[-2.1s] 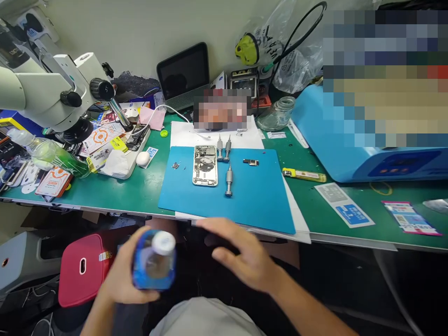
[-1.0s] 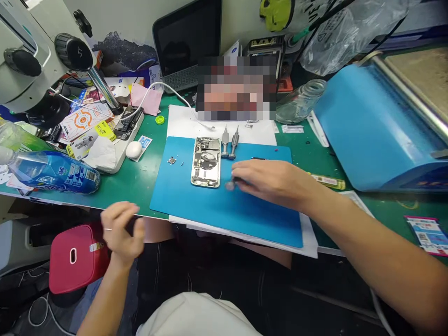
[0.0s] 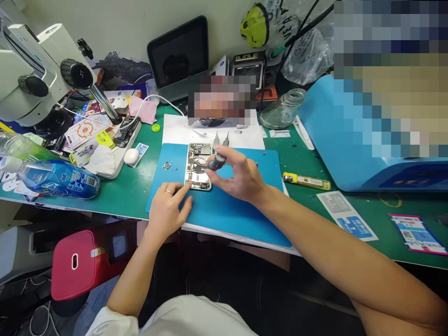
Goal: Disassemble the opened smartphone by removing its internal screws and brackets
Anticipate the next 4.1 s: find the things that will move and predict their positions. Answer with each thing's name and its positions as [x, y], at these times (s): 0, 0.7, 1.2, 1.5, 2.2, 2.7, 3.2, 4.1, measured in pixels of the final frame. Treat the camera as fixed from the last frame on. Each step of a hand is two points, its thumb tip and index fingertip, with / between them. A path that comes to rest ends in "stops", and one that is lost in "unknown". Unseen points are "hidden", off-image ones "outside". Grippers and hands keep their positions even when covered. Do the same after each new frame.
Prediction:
silver precision screwdriver: [213, 163] [236, 147] [229, 151] [227, 146] stops
dark gray precision screwdriver: [226, 141] [226, 141] [226, 141] [226, 141] [223, 149] [232, 156] [236, 158] [230, 155]
right hand: [207, 170]/[214, 147] [241, 154]/[229, 154] [235, 156]/[223, 156] [231, 157]/[222, 155] [226, 158]/[223, 156] [241, 155]/[236, 148] [224, 161]/[224, 149] [220, 165]/[220, 138]

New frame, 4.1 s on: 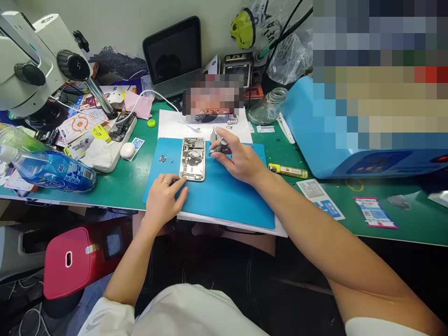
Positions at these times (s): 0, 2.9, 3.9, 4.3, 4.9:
dark gray precision screwdriver: [221, 147] [198, 149] [199, 148] [197, 150] [196, 154]
right hand: [213, 156]/[212, 131] [191, 158]/[190, 138] [192, 157]/[192, 135] [192, 157]/[191, 140] [190, 161]/[190, 146]

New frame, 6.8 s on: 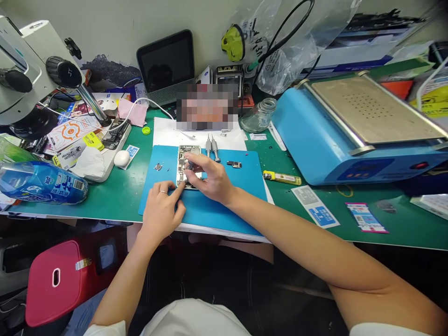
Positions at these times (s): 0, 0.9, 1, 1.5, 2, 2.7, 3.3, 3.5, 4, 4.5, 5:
right hand: [187, 172]/[182, 158] [184, 173]/[182, 156] [185, 173]/[183, 156] [189, 171]/[184, 155] [186, 173]/[184, 155] [188, 172]/[185, 154] [186, 173]/[185, 155] [190, 170]/[186, 153] [189, 169]/[189, 150] stops

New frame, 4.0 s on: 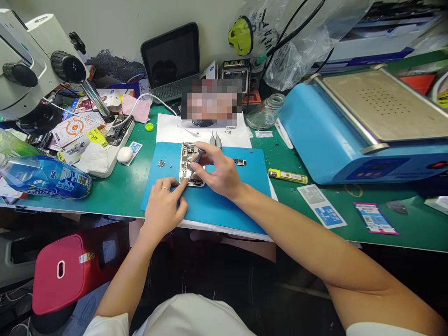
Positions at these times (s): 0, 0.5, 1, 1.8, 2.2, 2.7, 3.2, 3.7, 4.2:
dark gray precision screwdriver: [197, 159] [197, 158] [198, 157] [200, 156] [198, 151] [189, 160] stops
left hand: [180, 195]/[187, 179] [185, 199]/[191, 181] [187, 199]/[190, 179] [189, 200]/[192, 181] [177, 195]/[182, 182] stops
right hand: [192, 165]/[192, 146] [190, 168]/[190, 146] [190, 167]/[192, 146] [193, 165]/[195, 143] [190, 162]/[192, 139] [184, 169]/[183, 150] [182, 170]/[180, 151] stops

